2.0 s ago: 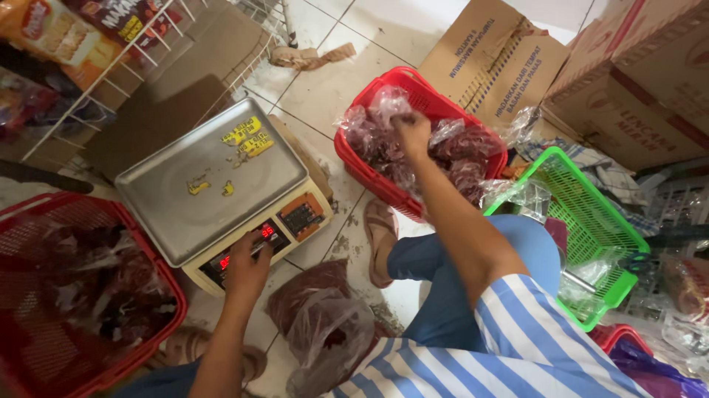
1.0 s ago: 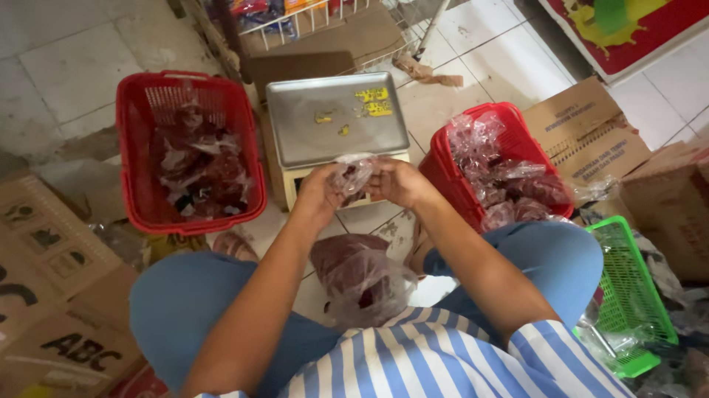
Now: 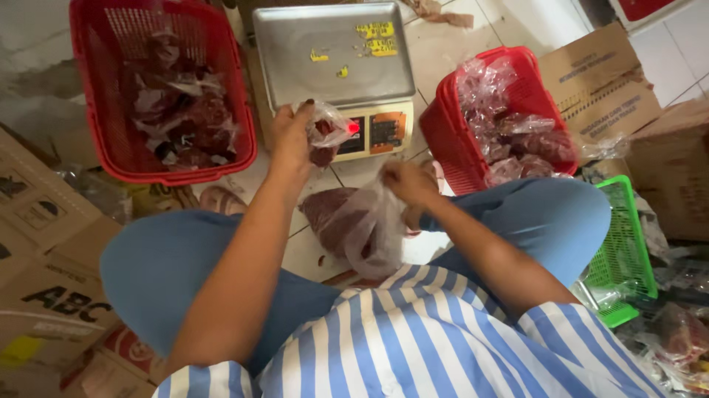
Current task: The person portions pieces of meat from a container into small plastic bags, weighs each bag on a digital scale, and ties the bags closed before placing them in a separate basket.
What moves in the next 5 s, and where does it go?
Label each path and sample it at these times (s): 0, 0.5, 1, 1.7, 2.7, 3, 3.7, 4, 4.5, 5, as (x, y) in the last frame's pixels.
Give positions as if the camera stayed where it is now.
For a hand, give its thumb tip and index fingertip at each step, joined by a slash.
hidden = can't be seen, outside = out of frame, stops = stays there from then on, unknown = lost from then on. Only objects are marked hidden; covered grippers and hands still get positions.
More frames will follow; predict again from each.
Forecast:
small clear plastic bag of red pieces: (325, 135) hidden hidden hidden (300, 215) (292, 217) (299, 207) (304, 203) (321, 216) (314, 216)
large translucent plastic bag of red pieces: (354, 224) (351, 192) (363, 193) (351, 204) (341, 210) (339, 207) (361, 219) (361, 204) (356, 184) (350, 188)
left hand: (308, 104)/(308, 107) (345, 143)/(318, 128) (363, 189)/(341, 159) (333, 169)/(335, 179) (289, 179)/(297, 184) (290, 177)/(292, 184) (350, 199)/(327, 190) (354, 199)/(343, 184) (327, 171)/(332, 171) (316, 164)/(321, 172)
right hand: (386, 179)/(384, 176) (382, 120)/(383, 116) (377, 141)/(375, 136) (373, 184)/(374, 181) (347, 225)/(348, 208) (368, 194)/(362, 192) (369, 167)/(364, 172) (375, 157)/(367, 160) (376, 149)/(382, 135) (363, 216)/(368, 211)

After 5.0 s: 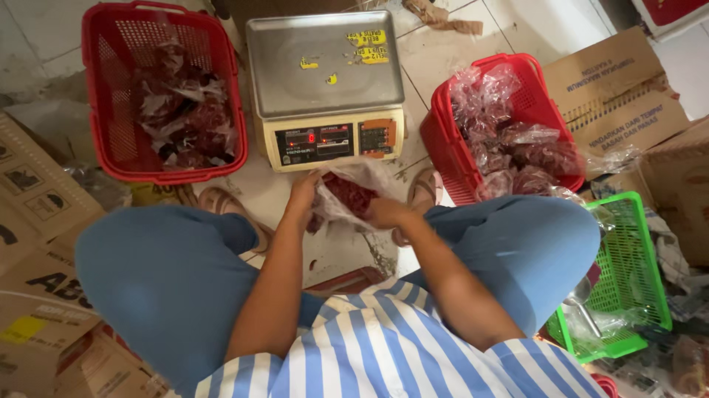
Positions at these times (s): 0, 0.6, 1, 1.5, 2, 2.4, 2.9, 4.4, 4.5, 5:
small clear plastic bag of red pieces: (315, 221) hidden hidden hidden (313, 242) hidden hidden hidden hidden (300, 225)
large translucent plastic bag of red pieces: (352, 195) (336, 208) (335, 213) (349, 220) (350, 216) (347, 196) (342, 200) (341, 213) (340, 214) (346, 218)
left hand: (318, 171)/(324, 178) (303, 178)/(308, 186) (309, 182)/(306, 193) (327, 210)/(306, 203) (324, 209)/(327, 211) (310, 173)/(311, 171) (312, 169)/(315, 171) (305, 187)/(295, 200) (305, 187)/(297, 199) (306, 180)/(299, 191)
right hand: (363, 223)/(369, 219) (355, 207)/(363, 176) (353, 184)/(356, 187) (369, 164)/(373, 173) (370, 178)/(372, 186) (383, 154)/(382, 146) (342, 204)/(342, 193) (350, 211)/(340, 202) (350, 206)/(339, 200) (355, 202)/(350, 192)

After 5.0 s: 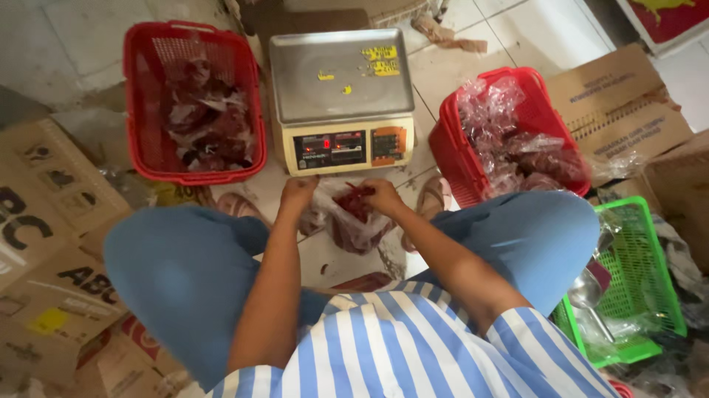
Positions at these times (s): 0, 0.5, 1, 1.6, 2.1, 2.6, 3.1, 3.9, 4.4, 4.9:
small clear plastic bag of red pieces: (311, 221) (303, 220) (320, 181) (363, 91) (363, 100) (371, 97) (362, 93) (358, 86) stops
handful of red pieces: (359, 195) (364, 207) (383, 206) (406, 46) (378, 61) (375, 61) (361, 62) (359, 48) hidden hidden
left hand: (318, 178)/(311, 190) (307, 188)/(306, 181) (326, 132)/(322, 135) (356, 57)/(357, 52) (348, 52)/(355, 47) (372, 70)/(365, 50) (344, 51)/(344, 43) (344, 46)/(341, 34) (346, 53)/(342, 40) (343, 80)/(339, 65)
right hand: (364, 201)/(359, 191) (363, 215)/(358, 207) (379, 209)/(372, 202) (410, 39)/(403, 34) (377, 58)/(373, 54) (373, 61)/(374, 55) (355, 73)/(351, 62) (356, 61)/(349, 49) (365, 40)/(359, 36) (353, 164)/(354, 165)

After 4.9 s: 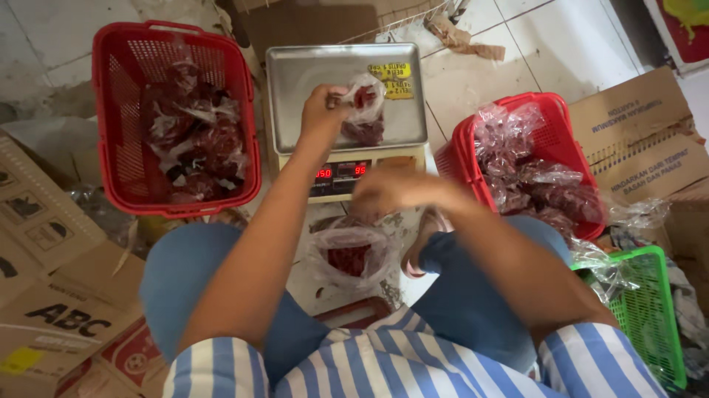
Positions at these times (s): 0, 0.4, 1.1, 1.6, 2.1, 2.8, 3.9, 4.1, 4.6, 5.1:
small clear plastic bag of red pieces: (362, 115) (365, 112) (365, 118) (382, 79) (373, 115) (373, 115) (373, 115) (373, 115) (371, 115) (371, 121)
left hand: (349, 111)/(345, 94) (346, 114)/(341, 97) (356, 130)/(344, 116) (334, 241)/(329, 224) (324, 250)/(317, 235) (319, 224)/(316, 222) (338, 233)/(329, 226) (335, 237)/(328, 229) (343, 243)/(333, 221) (383, 151)/(364, 123)
right hand: (360, 210)/(360, 208) (353, 274)/(346, 272) (380, 109)/(371, 96) (380, 105)/(381, 96) (388, 144)/(393, 131) (375, 230)/(360, 218) (386, 219)/(396, 218) (387, 231)/(384, 216) (350, 160)/(338, 143) (390, 128)/(384, 117)

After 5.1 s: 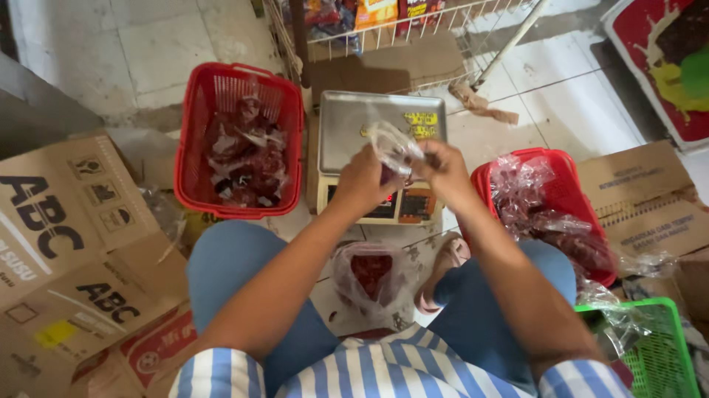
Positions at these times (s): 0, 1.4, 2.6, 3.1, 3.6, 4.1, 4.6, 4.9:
small clear plastic bag of red pieces: (393, 157) (394, 229) (363, 223) (373, 173) (428, 199) (395, 211) (388, 197) (394, 201)
left hand: (402, 182)/(388, 158) (419, 207)/(421, 201) (384, 202)/(380, 199) (367, 166)/(368, 158) (391, 166)/(391, 162) (393, 182)/(391, 178) (380, 171)/(378, 165) (389, 180)/(388, 169)
right hand: (409, 163)/(405, 154) (463, 149)/(464, 132) (426, 208)/(419, 204) (412, 176)/(402, 176) (412, 185)/(403, 166) (413, 191)/(397, 177) (390, 191)/(386, 171) (403, 177)/(398, 167)

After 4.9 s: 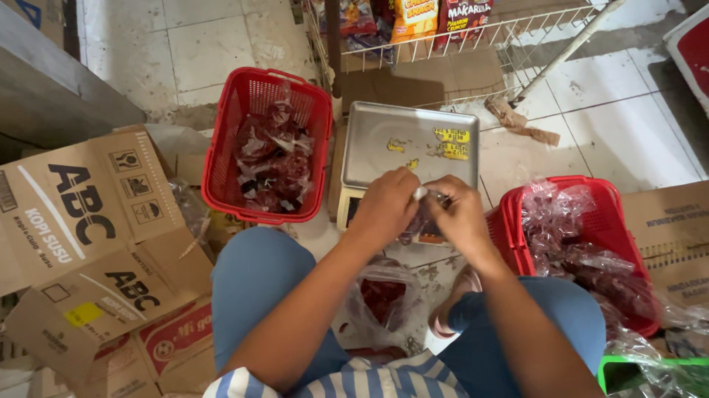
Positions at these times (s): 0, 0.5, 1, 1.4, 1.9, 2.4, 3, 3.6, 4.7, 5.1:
small clear plastic bag of red pieces: (418, 221) (417, 221) (417, 214) (417, 208) (418, 212) (423, 210) (405, 213) (418, 210) (409, 234) (406, 249)
left hand: (415, 200)/(414, 189) (412, 185)/(407, 184) (415, 195)/(415, 182) (415, 197)/(415, 179) (411, 197)/(414, 184) (418, 194)/(422, 170) (408, 179)/(401, 181) (421, 199)/(416, 195) (404, 171)/(416, 179) (375, 153)/(384, 160)
right hand: (429, 198)/(425, 188) (423, 200)/(424, 191) (431, 199)/(425, 186) (433, 198)/(425, 185) (424, 195)/(424, 186) (431, 187)/(434, 181) (416, 207)/(418, 197) (415, 200)/(413, 190) (408, 197)/(397, 194) (394, 217)/(383, 210)

